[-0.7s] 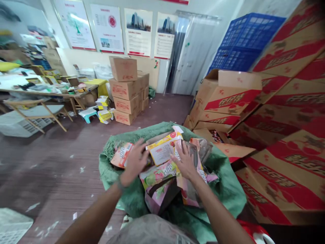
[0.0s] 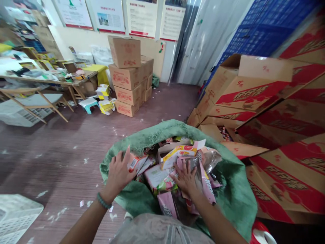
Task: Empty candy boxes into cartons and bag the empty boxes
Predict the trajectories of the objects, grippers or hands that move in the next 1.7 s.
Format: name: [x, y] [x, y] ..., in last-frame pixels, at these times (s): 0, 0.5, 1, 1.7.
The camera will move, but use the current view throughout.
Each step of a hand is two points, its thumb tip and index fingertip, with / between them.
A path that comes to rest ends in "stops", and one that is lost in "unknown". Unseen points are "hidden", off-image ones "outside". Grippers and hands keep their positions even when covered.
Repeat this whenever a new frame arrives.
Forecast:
orange and white candy box: [136, 163] [139, 167] [175, 149] [177, 157]
bunch of pink candy boxes: [180, 186] [182, 186] [183, 189] [191, 191]
left hand: [135, 165]/[131, 147] [128, 180]/[133, 167] [155, 154]/[150, 146] [182, 160]/[186, 139]
right hand: [172, 174]/[175, 163] [173, 175]/[176, 163] [171, 173]/[175, 165] [198, 183]/[203, 168]

